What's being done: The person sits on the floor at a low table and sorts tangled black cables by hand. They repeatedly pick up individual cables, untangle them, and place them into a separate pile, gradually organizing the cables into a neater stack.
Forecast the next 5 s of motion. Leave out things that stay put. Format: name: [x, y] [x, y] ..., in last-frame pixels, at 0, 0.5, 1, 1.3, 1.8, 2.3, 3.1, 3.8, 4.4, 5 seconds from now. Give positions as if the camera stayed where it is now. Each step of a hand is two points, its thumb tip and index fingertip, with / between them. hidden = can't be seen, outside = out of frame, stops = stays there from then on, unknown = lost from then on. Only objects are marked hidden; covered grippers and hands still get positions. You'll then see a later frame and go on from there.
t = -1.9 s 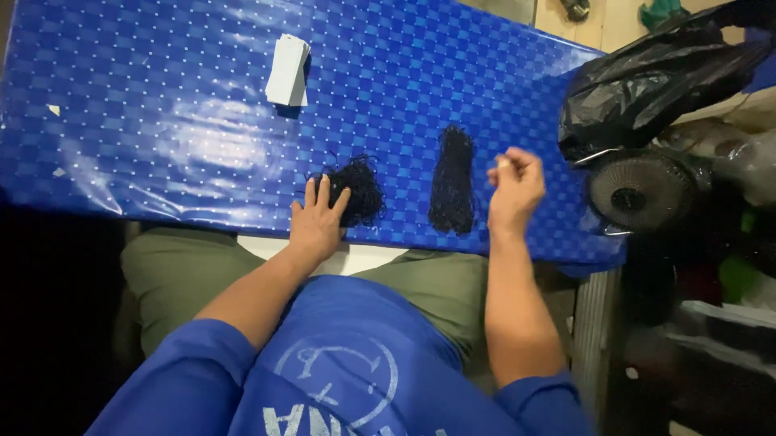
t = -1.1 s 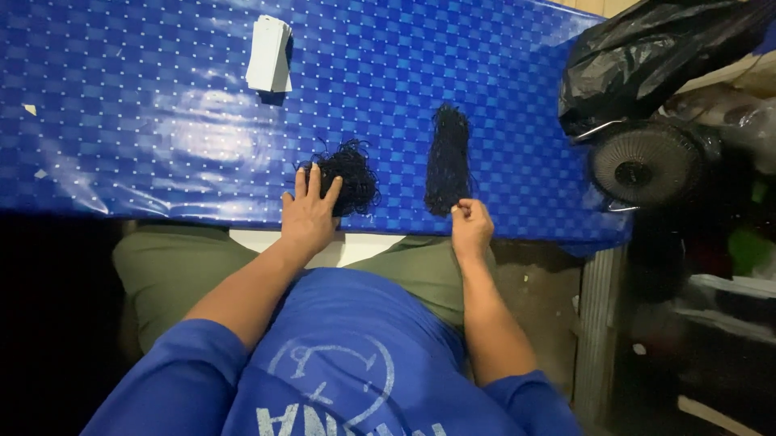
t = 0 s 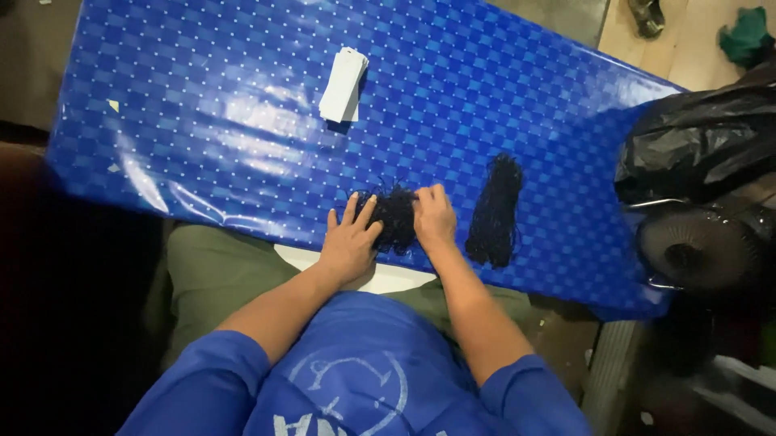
tangled clump of black cables: [389, 219] [389, 226] [380, 218] [379, 215] [377, 210] [384, 202] [390, 208] stops
thin black cable: hidden [418, 223] [409, 213] [422, 221] [433, 221] [449, 231] [421, 260] [547, 214] [501, 206] [495, 208]
left hand: [370, 253]/[378, 226] [378, 240]/[371, 223] [364, 215]/[367, 203] [362, 205]/[367, 194] [369, 198]/[373, 189] [367, 207]/[357, 186] [396, 229]/[389, 232] [376, 258]/[386, 218] stops
right hand: [416, 201]/[418, 198] [431, 217]/[432, 220] [417, 224]/[415, 220] [449, 223]/[447, 226] [448, 228]/[450, 224] [473, 233]/[474, 231] [448, 288]/[443, 285] [562, 192]/[575, 190] [494, 241]/[498, 240] [484, 246]/[489, 245]

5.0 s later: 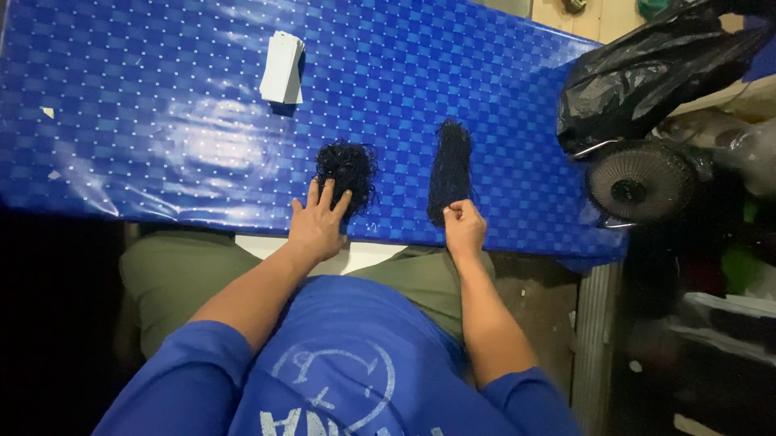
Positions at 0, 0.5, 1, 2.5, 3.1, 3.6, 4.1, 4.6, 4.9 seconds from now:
tangled clump of black cables: [346, 176] [346, 176] [346, 178] [373, 185] [376, 178] [366, 192] [350, 190] [349, 198] [346, 198]
left hand: [343, 239]/[347, 194] [344, 234]/[344, 197] [342, 215]/[350, 174] [378, 169]/[369, 157] [372, 159]/[365, 149] [359, 165]/[352, 157] [358, 170]/[346, 163] [358, 184]/[342, 174] [358, 186]/[342, 175]
right hand: [448, 211]/[452, 210] [445, 208]/[446, 208] [375, 234]/[375, 209] [413, 186]/[398, 177] [401, 185]/[407, 164] [395, 204]/[400, 190] [399, 194]/[397, 187] [409, 194]/[407, 188] [428, 187]/[422, 186]

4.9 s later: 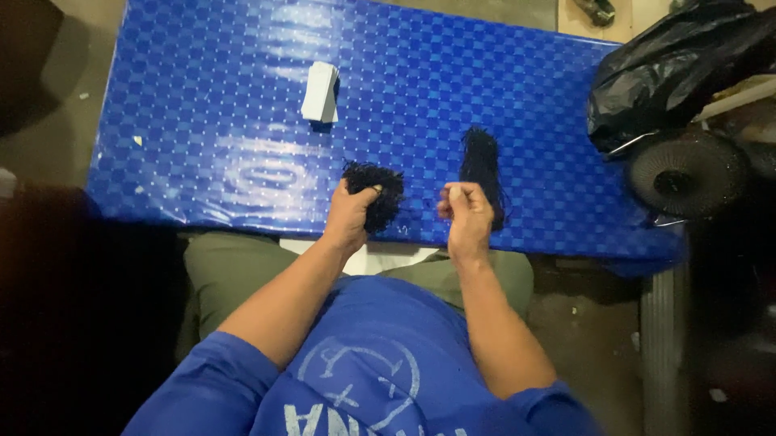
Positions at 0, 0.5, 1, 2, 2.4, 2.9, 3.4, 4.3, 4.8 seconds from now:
tangled clump of black cables: [375, 195] [369, 189] [370, 186] [360, 164] [363, 188] [363, 193] [367, 195] [363, 181] [353, 178]
thin black cable: [426, 191] [439, 170] [407, 173] [420, 183] [443, 165] [451, 158] [448, 163] [425, 155] [438, 155]
left hand: [386, 189]/[373, 181] [386, 187]/[380, 182] [404, 187]/[399, 180] [367, 169]/[362, 166] [379, 189]/[375, 184] [382, 198]/[379, 191] [389, 202]/[386, 195] [392, 187]/[378, 173] [405, 180]/[407, 179]
right hand: [454, 189]/[448, 188] [476, 154]/[474, 151] [417, 176]/[402, 158] [442, 190]/[438, 183] [476, 154]/[469, 144] [498, 131]/[496, 122] [521, 122]/[519, 111] [446, 144]/[437, 132] [473, 136]/[470, 124]

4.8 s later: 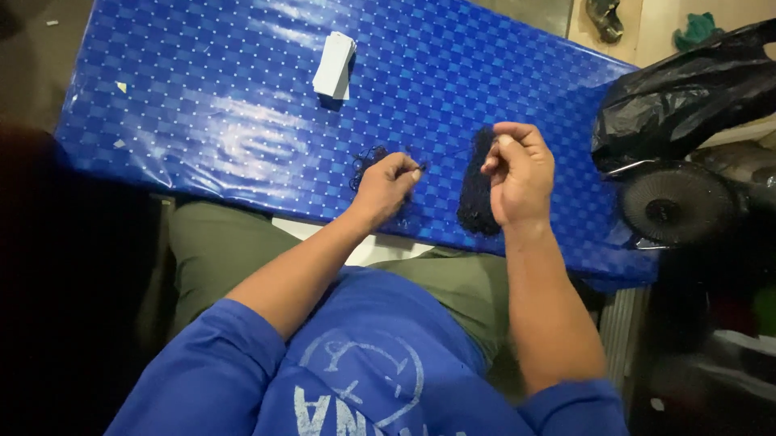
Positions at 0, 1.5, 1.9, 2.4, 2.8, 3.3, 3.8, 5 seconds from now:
thin black cable: [456, 155] [424, 183] [427, 181] [450, 166] [449, 164] [454, 169] [443, 180] [426, 191]
left hand: [416, 175]/[417, 174] [416, 191]/[421, 180] [405, 179]/[407, 180] [400, 178]/[405, 176] [396, 182]/[399, 145] [424, 183]/[426, 176] [413, 179]/[418, 186] [415, 185]/[420, 182]
right hand: [499, 142]/[498, 130] [432, 183]/[428, 189] [437, 184]/[434, 189] [495, 157]/[487, 157] [483, 155]/[478, 156] [506, 152]/[499, 149] [477, 175]/[475, 172] [434, 198]/[434, 200]

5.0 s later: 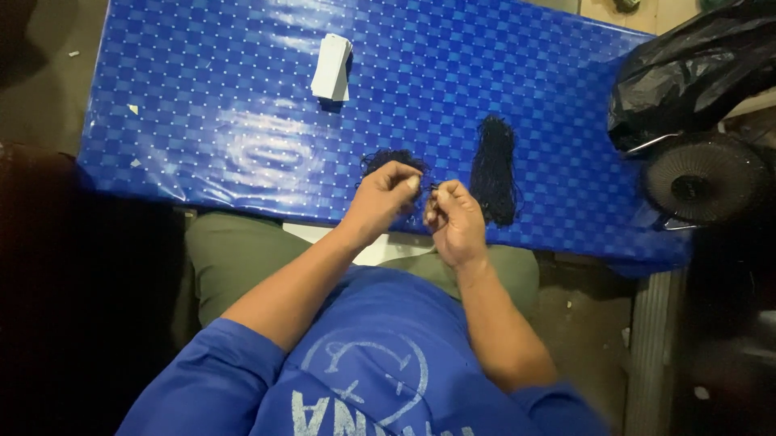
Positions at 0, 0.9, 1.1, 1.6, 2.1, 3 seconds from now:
thin black cable: [429, 187] [425, 178] [428, 167] [455, 153] [458, 156] [429, 175]
left hand: [416, 182]/[422, 178] [395, 168]/[400, 172] [394, 172]/[398, 169] [425, 183]/[421, 142] [411, 161]/[422, 160] [421, 167]/[429, 167]
right hand: [438, 192]/[439, 195] [450, 182]/[447, 184] [460, 167]/[452, 158] [487, 148]/[476, 131] [513, 151]/[515, 138] [434, 178]/[431, 182]

